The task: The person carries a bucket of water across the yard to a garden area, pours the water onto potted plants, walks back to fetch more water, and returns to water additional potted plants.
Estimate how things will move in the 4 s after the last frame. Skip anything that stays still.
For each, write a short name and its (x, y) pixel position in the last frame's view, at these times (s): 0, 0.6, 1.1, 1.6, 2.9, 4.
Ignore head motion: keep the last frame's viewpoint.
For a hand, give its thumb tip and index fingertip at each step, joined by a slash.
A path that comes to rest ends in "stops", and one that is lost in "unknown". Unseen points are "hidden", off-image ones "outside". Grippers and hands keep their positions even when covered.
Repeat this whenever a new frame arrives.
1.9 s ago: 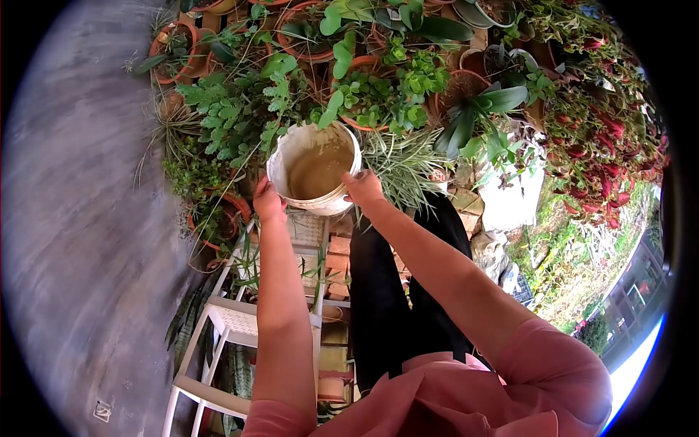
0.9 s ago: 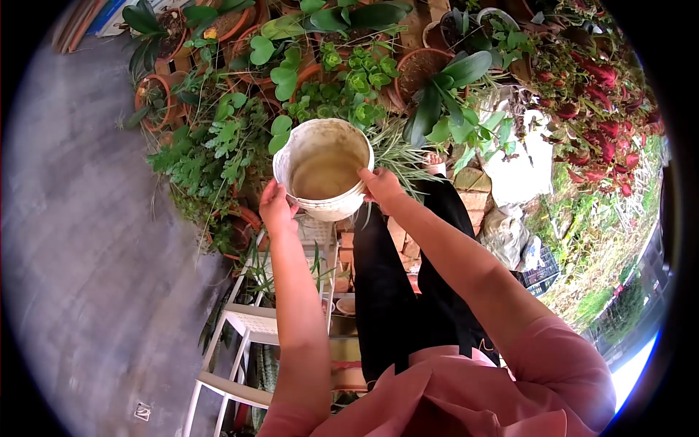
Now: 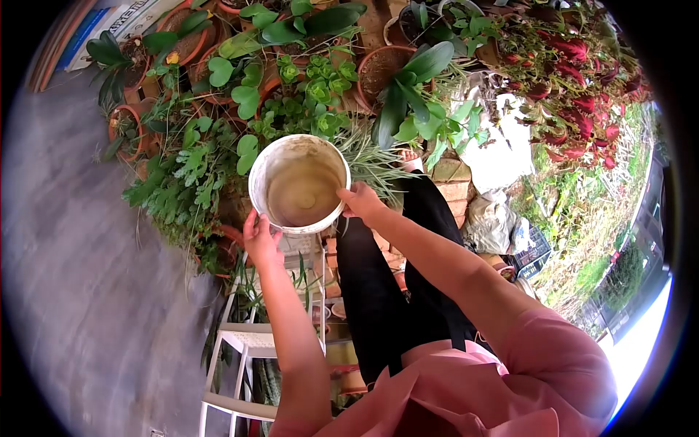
dirty white plastic bucket: (299, 184) (365, 173) (388, 149) (392, 149) (527, 159) (490, 83)
left hand: (263, 216)/(257, 210) (331, 201)/(314, 193) (368, 163)/(348, 158) (374, 166)/(355, 159) (484, 208)/(473, 199) (405, 297)/(403, 291)
right hand: (339, 190)/(345, 194) (408, 182)/(404, 189) (425, 154)/(417, 163) (428, 152)/(419, 161) (547, 190)/(542, 193) (509, 71)/(510, 85)

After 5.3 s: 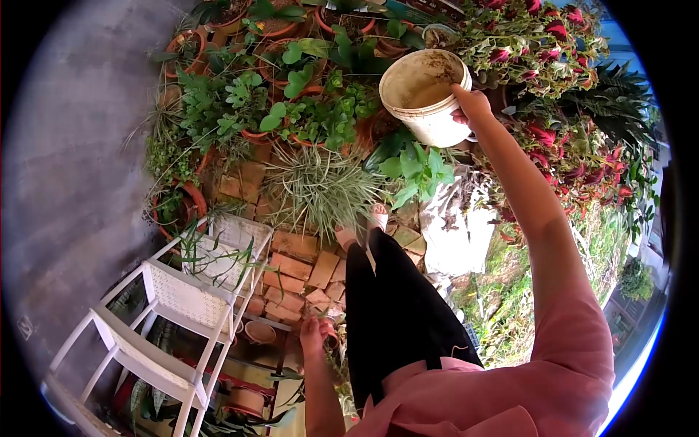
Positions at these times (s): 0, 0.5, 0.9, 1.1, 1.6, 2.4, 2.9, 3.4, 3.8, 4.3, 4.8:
dirty white plastic bucket: (427, 96) (404, 85) (408, 83) (413, 85) (475, 123) (488, 91) (489, 84) (493, 82) (487, 80) (508, 108) (480, 208)
left hand: (314, 318)/(315, 316) (322, 323)/(325, 322) (320, 319)/(322, 317) (319, 318)/(322, 317) (302, 313)/(304, 310) (326, 319)/(328, 318) (339, 323)/(336, 322) (342, 325)/(342, 324) (342, 325)/(342, 324) (321, 314)/(324, 314) (297, 308)/(298, 307)
right hand: (452, 88)/(454, 101) (417, 66)/(428, 82) (421, 66)/(434, 82) (434, 73)/(441, 88) (510, 111)/(506, 124) (504, 63)/(506, 74) (498, 51)/(501, 61) (500, 47)/(501, 57) (508, 61)/(506, 70) (537, 121)/(531, 129) (507, 240)/(500, 241)

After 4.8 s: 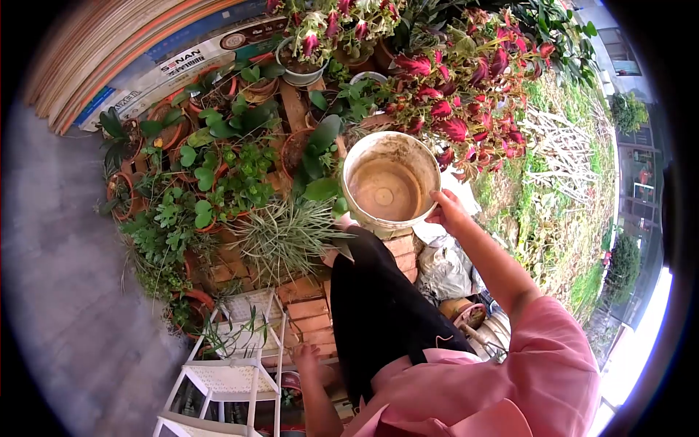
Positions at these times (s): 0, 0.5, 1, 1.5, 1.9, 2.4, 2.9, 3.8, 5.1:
dirty white plastic bucket: (391, 181) (455, 193) (463, 196) (470, 199) (477, 201) (502, 281) (503, 311) (518, 307) (518, 281)
left hand: (306, 344)/(309, 343) (325, 341)/(327, 341) (345, 334)/(346, 336) (344, 332)/(344, 334) (341, 328)/(339, 328) (308, 337)/(307, 333) (303, 346)/(303, 344) (340, 337)/(339, 333) unknown
right hand: (434, 192)/(431, 196) (471, 186)/(469, 195) (480, 114)/(478, 120) (490, 139)/(486, 145) (493, 195)/(494, 206) (522, 282)/(515, 287) (527, 314)/(519, 313) (528, 316)/(528, 310) (535, 287)/(527, 287)

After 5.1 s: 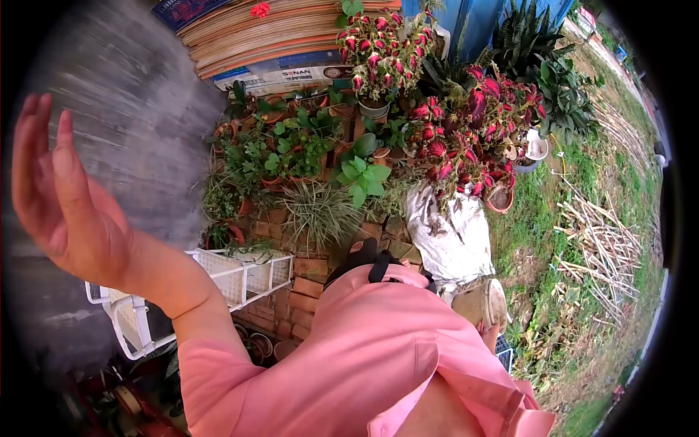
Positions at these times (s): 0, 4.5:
left hand: (53, 159)/(47, 122) (331, 230)/(331, 235)

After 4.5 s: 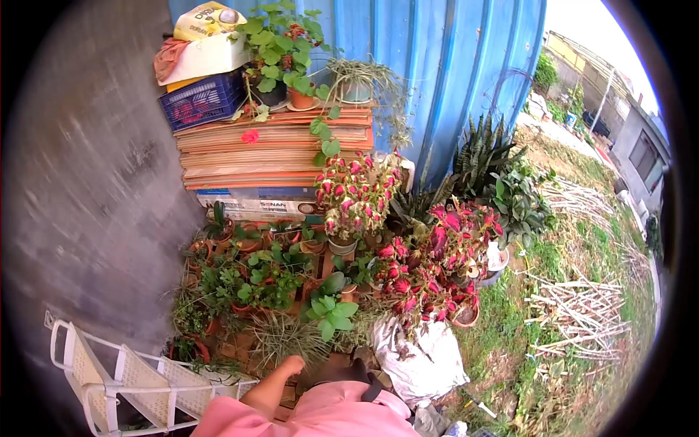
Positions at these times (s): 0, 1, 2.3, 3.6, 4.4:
dirty white plastic bucket: hidden outside (524, 417) (589, 282) (594, 248)
left hand: (303, 362)/(302, 367) (345, 344)/(343, 344) (475, 330)/(471, 331) (547, 255)/(546, 258) (538, 206)/(537, 208)

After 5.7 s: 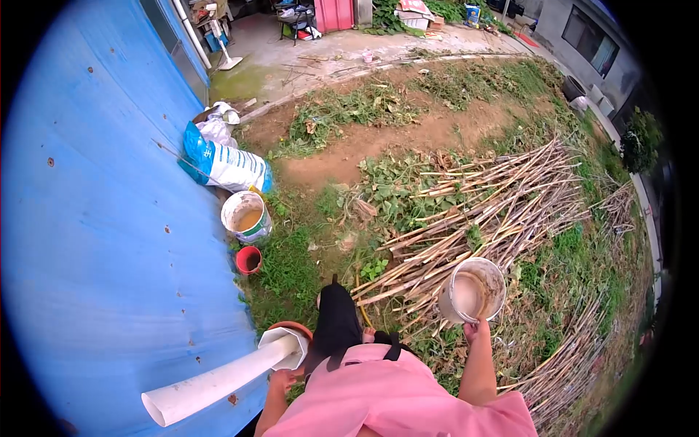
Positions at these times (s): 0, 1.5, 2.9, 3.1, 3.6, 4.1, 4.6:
dirty white plastic bucket: (473, 292) (442, 111) (536, 112) (545, 108) (541, 86) (555, 101) (571, 96)
left hand: (289, 370)/(292, 373) (312, 97)/(311, 99) (444, 58)/(442, 60) (457, 60)/(456, 61) (501, 53)/(500, 54) (517, 57)/(515, 59) (524, 58)/(523, 59)
right hand: (478, 316)/(474, 317) (443, 120)/(440, 122) (534, 114)/(531, 114) (543, 109)/(540, 110) (542, 87)/(540, 90) (557, 100)/(555, 103) (572, 97)/(570, 97)

